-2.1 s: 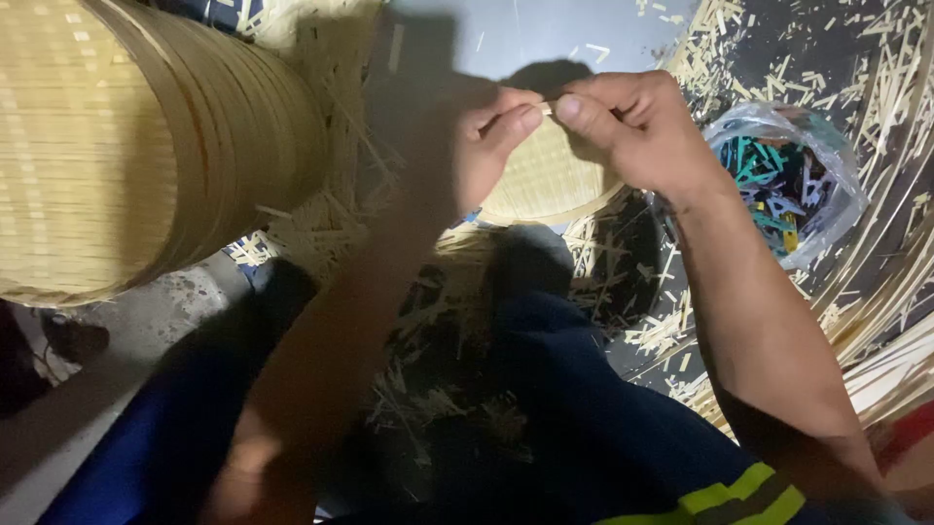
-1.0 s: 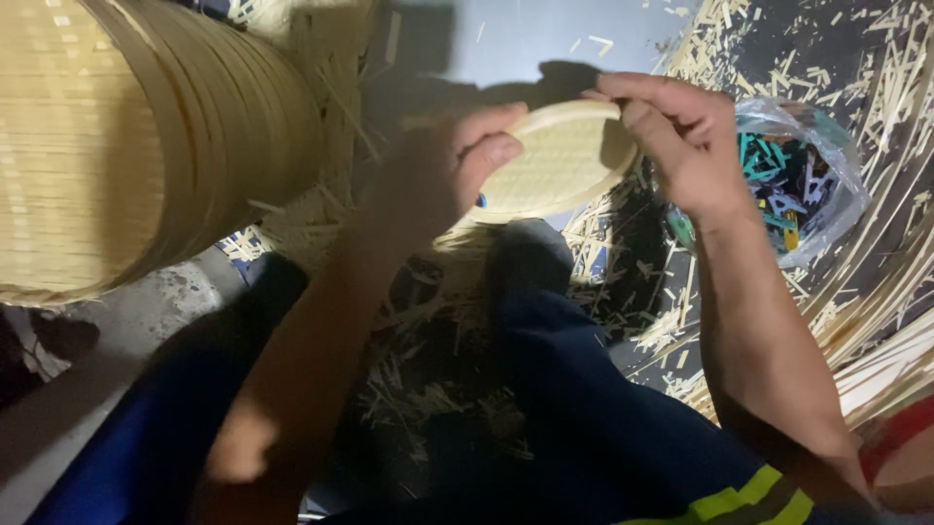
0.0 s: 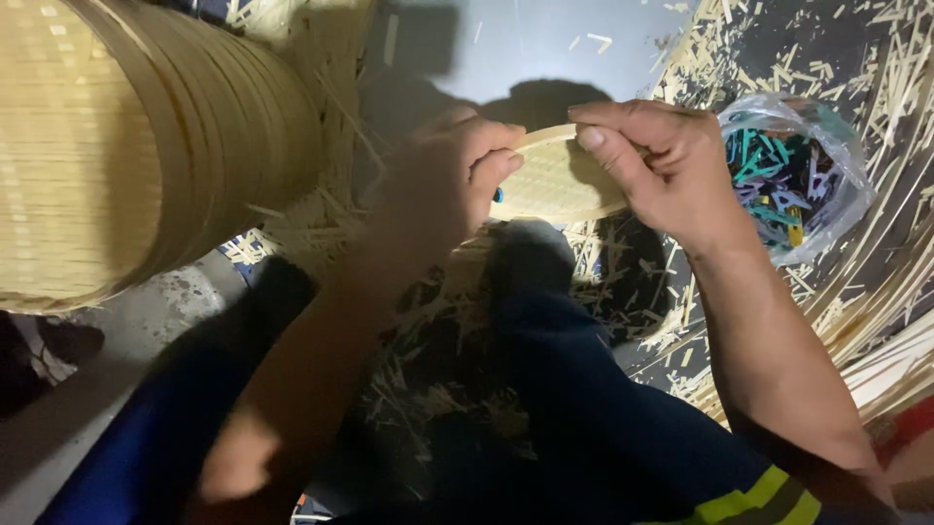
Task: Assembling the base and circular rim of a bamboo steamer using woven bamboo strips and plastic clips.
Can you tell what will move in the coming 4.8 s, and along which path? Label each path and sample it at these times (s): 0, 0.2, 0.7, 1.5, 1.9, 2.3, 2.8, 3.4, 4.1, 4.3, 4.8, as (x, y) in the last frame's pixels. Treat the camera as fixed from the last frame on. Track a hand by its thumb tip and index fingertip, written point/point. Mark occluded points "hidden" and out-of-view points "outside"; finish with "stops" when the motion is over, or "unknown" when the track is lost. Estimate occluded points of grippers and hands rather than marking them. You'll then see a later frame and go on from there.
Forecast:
round woven bamboo tray: (555, 175) (553, 179) (546, 166) (534, 131) (537, 111) (550, 133) (556, 129) (531, 128) (524, 131) (525, 129) (537, 129)
blue plastic clip: (498, 194) (494, 190) (486, 180) (467, 133) (484, 71) (544, 67) (555, 50) (585, 50) (602, 82) (608, 92) (621, 117)
left hand: (514, 153)/(513, 138) (531, 150)/(530, 131) (500, 141)/(508, 129) (475, 79)/(496, 58) (465, 122)/(477, 102) (490, 108)/(499, 89) (478, 104)/(489, 92) (489, 71)/(485, 50) (481, 60)/(494, 40) (483, 57)/(502, 35) (531, 34)/(521, 33)
right hand: (587, 133)/(577, 116) (574, 139)/(568, 121) (575, 119)/(563, 106) (579, 58)/(576, 43) (623, 79)/(627, 57) (620, 73)/(610, 56) (625, 62)/(619, 60) (615, 44)/(610, 54) (532, 29)/(535, 51) (549, 47)/(563, 52) (551, 34)/(581, 81)

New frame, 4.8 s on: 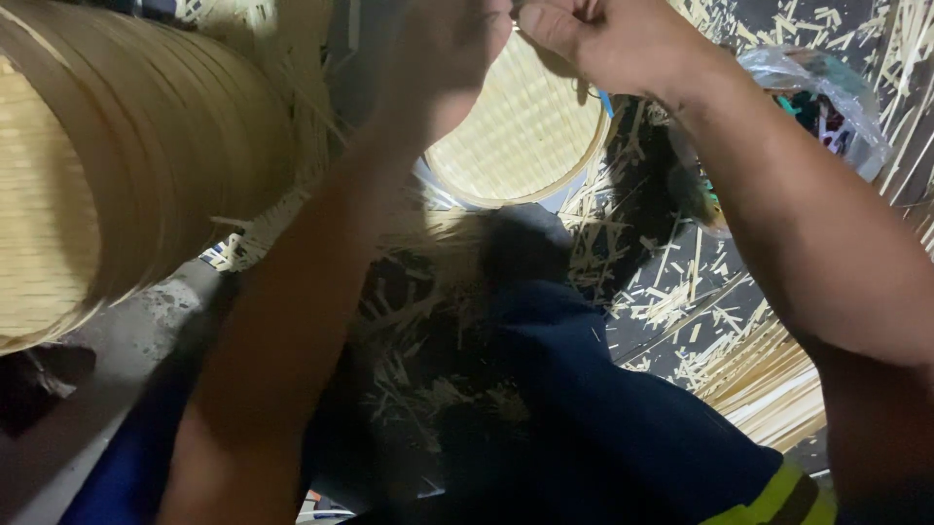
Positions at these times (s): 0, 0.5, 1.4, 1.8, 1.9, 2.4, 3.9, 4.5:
round woven bamboo tray: (518, 120) (528, 117) (517, 128) (527, 125) (532, 123) (486, 109) (483, 137) (515, 135)
blue plastic clip: (606, 102) (631, 131) (607, 142) (624, 157) (629, 156) (525, 204) (454, 228) (454, 214)
left hand: (506, 18)/(496, 18) (484, 53)/(495, 42) (482, 56)/(484, 34) (457, 80)/(467, 67) (460, 87)/(472, 74) (434, 39)/(435, 17) (457, 56)/(456, 43) (474, 68)/(492, 60)
right hand: (525, 17)/(561, 66) (573, 32)/(593, 75) (536, 47)/(529, 35) (573, 52)/(553, 42) (579, 48)/(565, 46) (556, 40)/(552, 71) (546, 71)/(544, 53) (585, 69)/(563, 68)

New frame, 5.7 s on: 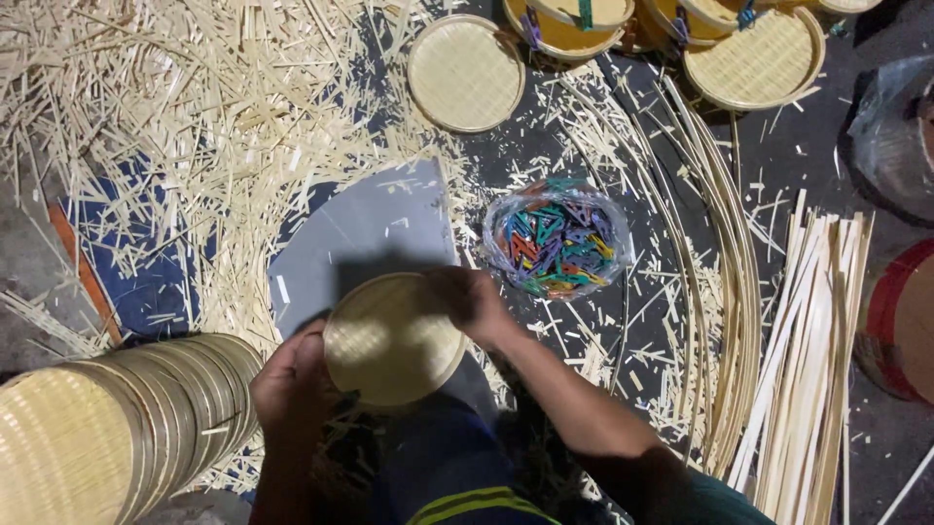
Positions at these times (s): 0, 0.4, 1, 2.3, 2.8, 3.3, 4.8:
round woven bamboo tray: (394, 340) (382, 363) (480, 264) hidden hidden hidden hidden
round woven bamboo tray: (61, 452) (61, 452) (61, 452) outside outside outside (361, 295)
left hand: (312, 339)/(323, 319) (309, 373)/(318, 358) (303, 356)/(280, 330) outside outside outside (322, 281)/(305, 272)
right hand: (432, 285)/(421, 279) (427, 313)/(415, 307) (552, 265)/(541, 258) unknown

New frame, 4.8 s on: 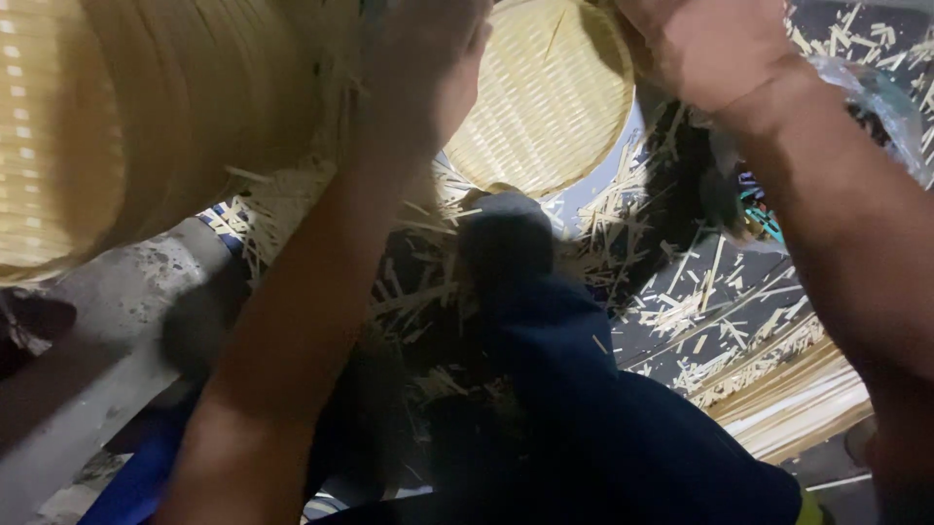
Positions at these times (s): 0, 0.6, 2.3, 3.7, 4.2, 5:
round woven bamboo tray: (536, 96) (552, 93) (514, 111) (514, 102) (519, 105) (513, 98)
long thin bamboo strip: hidden (697, 46) (635, 98) hidden (499, 4) (588, 14)
green plastic clip: hidden hidden hidden (457, 47) (445, 77) (425, 126)
left hand: (493, 24)/outside (480, 40)/(496, 11) (450, 15)/(454, 5) (477, 18)/(459, 20) (463, 59)/(452, 54) (477, 8)/(458, 13)
right hand: (618, 23)/outside (804, 18)/(807, 15) unknown

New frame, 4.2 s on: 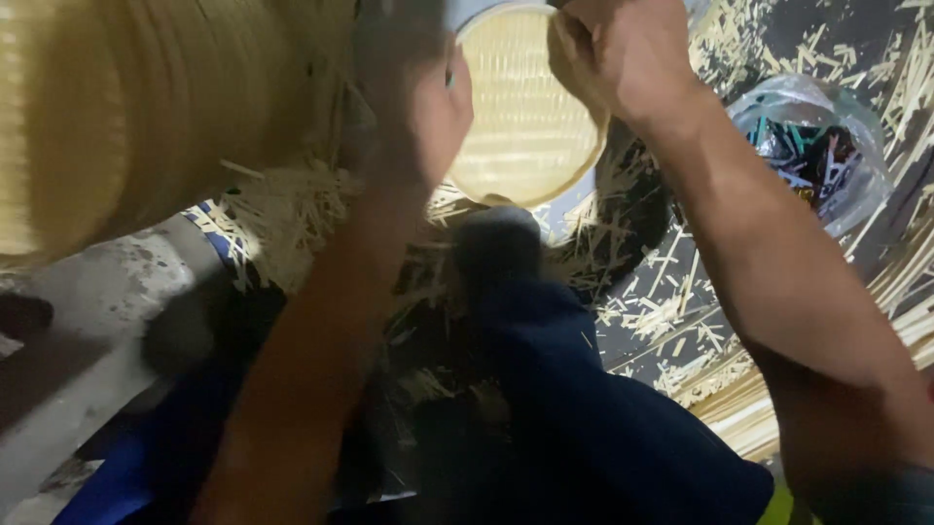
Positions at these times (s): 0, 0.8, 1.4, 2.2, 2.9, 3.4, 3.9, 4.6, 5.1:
long thin bamboo strip: (504, 7) (588, 20) (521, 16) (597, 110) (506, 18) (579, 28) (513, 25) (573, 46) (507, 18)
green plastic clip: (448, 76) (426, 123) (452, 179) (450, 181) (555, 200) (551, 200) (598, 165) (603, 147) hidden
left hand: (466, 59)/(455, 54) (482, 9)/(463, 14) (493, 41)/(480, 9) (493, 17)/outside (503, 20)/outside (495, 25)/(480, 5) (473, 43)/(458, 34) (503, 28)/(508, 12) (478, 50)/(473, 36)
right hand: (573, 18)/(573, 27) (615, 41)/(623, 41) (558, 30)/(573, 41) (595, 83)/(598, 93) (550, 36)/(562, 30) (625, 64)/(639, 60) (551, 35)/(562, 41) (598, 84)/(612, 88) (557, 37)/(568, 35)

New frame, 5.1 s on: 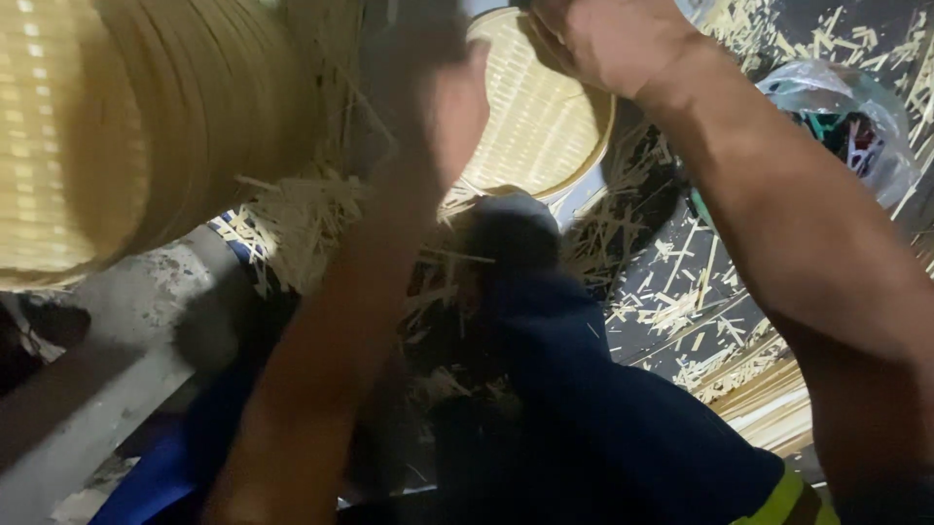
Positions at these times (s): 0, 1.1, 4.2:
long thin bamboo strip: (496, 13) (586, 151) (597, 133)
left hand: (471, 47)/(464, 34) (476, 30)/outside (508, 15)/(493, 14)
right hand: (547, 28)/(559, 25) (573, 57)/(584, 31) unknown

